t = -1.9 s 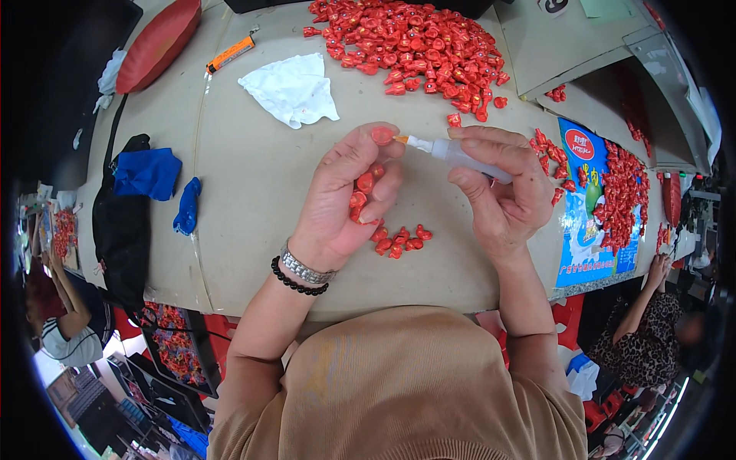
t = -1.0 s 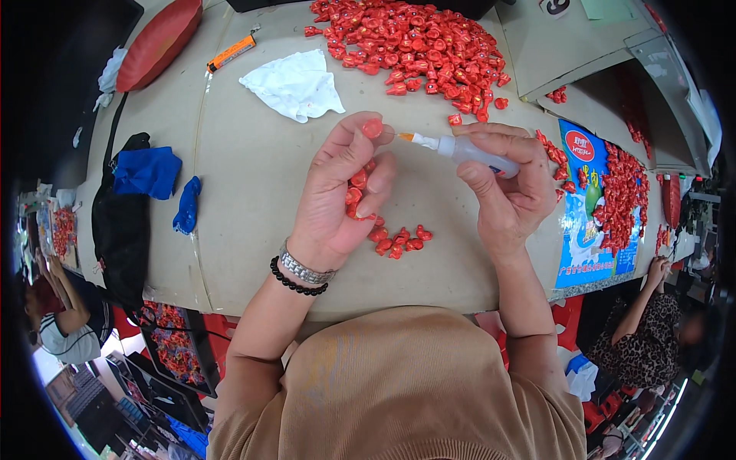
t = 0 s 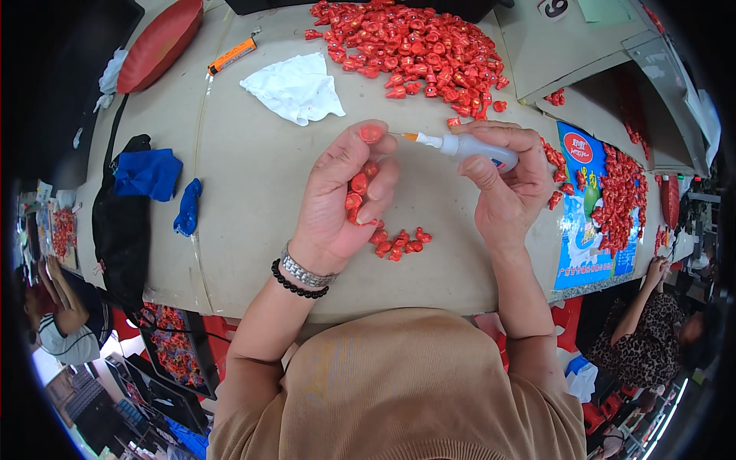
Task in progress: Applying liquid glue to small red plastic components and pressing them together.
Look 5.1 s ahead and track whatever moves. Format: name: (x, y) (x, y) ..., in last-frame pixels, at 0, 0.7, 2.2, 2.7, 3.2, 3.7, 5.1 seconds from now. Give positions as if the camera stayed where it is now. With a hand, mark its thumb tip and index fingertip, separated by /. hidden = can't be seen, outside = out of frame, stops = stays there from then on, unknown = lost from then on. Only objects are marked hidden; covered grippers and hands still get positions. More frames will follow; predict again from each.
small glue bottle with orange needle tip: (469, 149) (468, 149) (417, 191) (368, 224) (409, 191) (429, 170) (488, 160)
red plastic cone-shaped piece: (369, 133) (378, 138) (304, 106) (289, 102) (283, 103) (294, 103) (406, 154)
handful of red plastic pieces: (358, 193) (361, 196) (306, 159) (293, 155) (288, 154) (296, 157) (373, 210)
left hand: (350, 134)/(379, 127) (358, 138)/(386, 135) (286, 111)/(309, 101) (272, 108)/(292, 99) (268, 107)/(289, 95) (278, 109)/(298, 101) (392, 153)/(409, 151)
right hand: (467, 157)/(482, 132) (466, 158)/(481, 134) (397, 206)/(406, 176) (375, 227)/(379, 217) (399, 201)/(408, 184) (412, 174)/(418, 161) (440, 158)/(446, 151)

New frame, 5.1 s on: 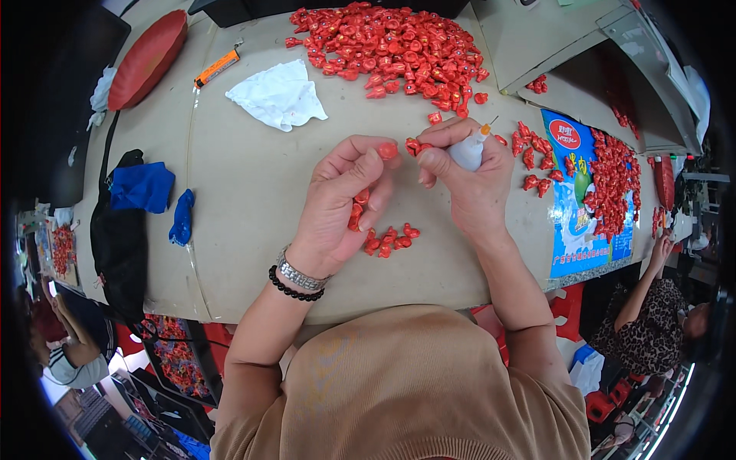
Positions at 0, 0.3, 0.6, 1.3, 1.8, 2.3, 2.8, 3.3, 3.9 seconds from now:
small glue bottle with orange needle tip: (468, 151) (464, 157) (459, 164) (447, 167) (444, 167) (444, 164) stops
red plastic cone-shaped piece: (386, 151) (385, 151) (387, 157) (390, 168) stops
small rounded red plastic piece: (415, 147) (408, 150) (401, 153) (400, 164) stops
handful of red plastic pieces: (358, 208) (347, 173) (349, 176) (354, 197) stops
left hand: (372, 151)/(389, 148) (383, 157)/(381, 144) (392, 164)/(382, 149) (384, 171)/(382, 164) stops
right hand: (421, 152)/(426, 145) (414, 158)/(420, 150) (407, 162)/(415, 154) (403, 169)/(410, 170) stops

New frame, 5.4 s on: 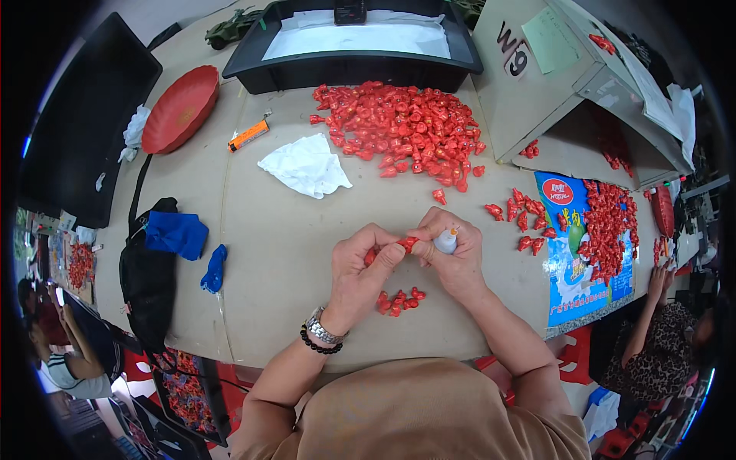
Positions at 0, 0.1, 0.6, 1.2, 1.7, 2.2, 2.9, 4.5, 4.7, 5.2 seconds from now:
small glue bottle with orange needle tip: (446, 240) (446, 240) (470, 223) (539, 185) (524, 182) (503, 188) (499, 190) (452, 211) (445, 222) (439, 223)
red plastic cone-shaped piece: (404, 244) (403, 244) (417, 227) hidden hidden hidden hidden hidden hidden hidden
small rounded red plastic piece: (413, 242) (413, 242) (431, 222) hidden hidden hidden hidden hidden hidden hidden
left hand: (399, 245)/(398, 252) (400, 247)/(398, 252) (400, 238)/(402, 221) (365, 217)/(384, 228) (354, 215)/(382, 214) (350, 208)/(375, 206) (362, 216)/(381, 211) (353, 210)/(373, 216) stops
right hand: (409, 247)/(412, 237) (409, 247)/(411, 238) (436, 220)/(439, 213) (531, 191)/(534, 190) (502, 183)/(503, 172) (478, 187)/(477, 177) (474, 190)/(475, 183) (444, 225)/(461, 199) (436, 237)/(451, 212) (436, 231)/(442, 214)

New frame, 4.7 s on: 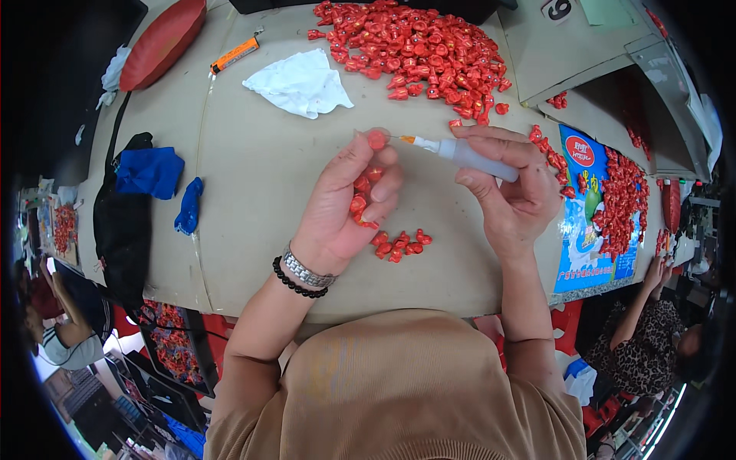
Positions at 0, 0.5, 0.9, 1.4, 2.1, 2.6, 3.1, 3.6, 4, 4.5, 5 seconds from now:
small glue bottle with orange needle tip: (469, 156) (461, 156) (460, 156) (461, 156) (460, 158) (462, 157) (466, 156) (456, 163) stops
left hand: (355, 133)/(379, 142) (356, 134)/(384, 142) (356, 135)/(388, 144) (362, 134)/(386, 140) (364, 137)/(379, 137) (365, 139)/(380, 135) (345, 128)/(378, 135) (346, 129)/(388, 151) stops
right hand: (456, 173)/(479, 145) (456, 166)/(468, 145) (455, 165)/(467, 144) (457, 163)/(470, 144) (455, 168)/(468, 147) (456, 167)/(470, 146) (464, 167)/(478, 145) (452, 173)/(464, 149) stops

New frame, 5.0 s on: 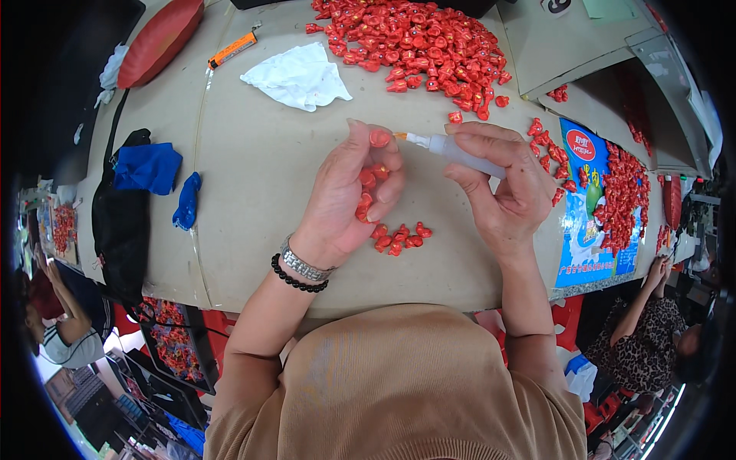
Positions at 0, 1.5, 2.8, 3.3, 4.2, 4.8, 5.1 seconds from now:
small glue bottle with orange needle tip: (458, 152) (459, 154) (460, 147) (439, 158) (392, 211) (426, 170) (488, 148)
red plastic cone-shaped piece: (379, 137) (381, 141) (364, 129) (309, 93) (316, 105) (329, 104) (387, 131)
handful of red plastic pieces: (368, 191) (369, 194) (360, 183) (315, 151) (315, 158) (322, 162) (359, 195)
left hand: (345, 120)/(388, 148) (346, 121)/(385, 151) (334, 118)/(376, 132) (283, 94)/(311, 96) (289, 102)/(310, 103) (312, 110)/(329, 106) (373, 131)/(388, 124)
right hand: (457, 160)/(465, 140) (455, 162)/(468, 143) (457, 157)/(469, 132) (418, 180)/(420, 142) (396, 216)/(396, 210) (423, 170)/(421, 165) (441, 152)/(450, 139)

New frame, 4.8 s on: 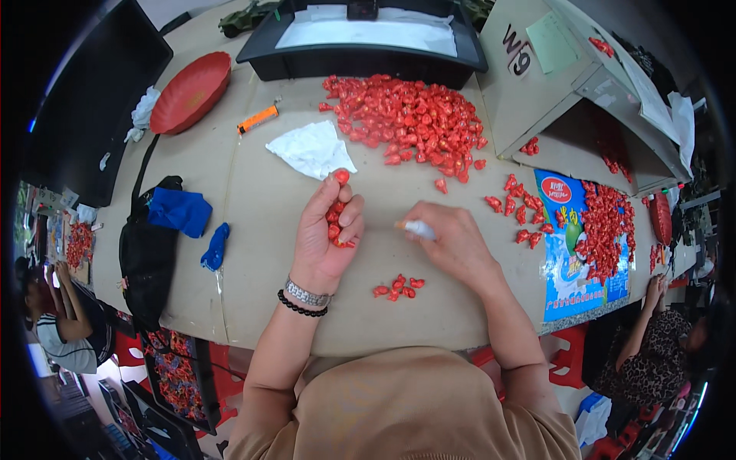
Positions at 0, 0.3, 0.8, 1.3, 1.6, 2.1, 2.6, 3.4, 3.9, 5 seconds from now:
small glue bottle with orange needle tip: (419, 229) (464, 206) (461, 207) (466, 206) (466, 214) (461, 216) (453, 229) (448, 236) (452, 218) (447, 229)
red plastic cone-shaped piece: (342, 176) (385, 197) (400, 211) (403, 211) (407, 215) (410, 221) (408, 228) (405, 231) (405, 218) (402, 220)
small rounded red plastic piece: hidden (428, 211) (424, 214) (426, 211) (424, 213) (420, 218) (416, 226) (413, 231) (415, 216) (411, 224)
handful of red plastic pieces: (336, 222) (364, 248) (372, 227) hidden hidden hidden hidden (374, 236) stops
left hand: (329, 180)/(341, 177) (375, 197)/(386, 192) (404, 220)/(400, 202) (400, 213)/(402, 204) (398, 209)/(406, 216) (404, 216)/(403, 224) (407, 227)/(400, 231) (407, 230)/(401, 230) (405, 223)/(402, 218) (398, 224)/(398, 220)
right hand: (416, 229)/(414, 224) (428, 212)/(434, 201) (426, 215)/(426, 201) (426, 214)/(431, 201) (432, 218)/(431, 203) (424, 222)/(426, 209) (415, 231)/(423, 223) (411, 234)/(423, 227) (418, 220)/(425, 213) (411, 233)/(415, 221)

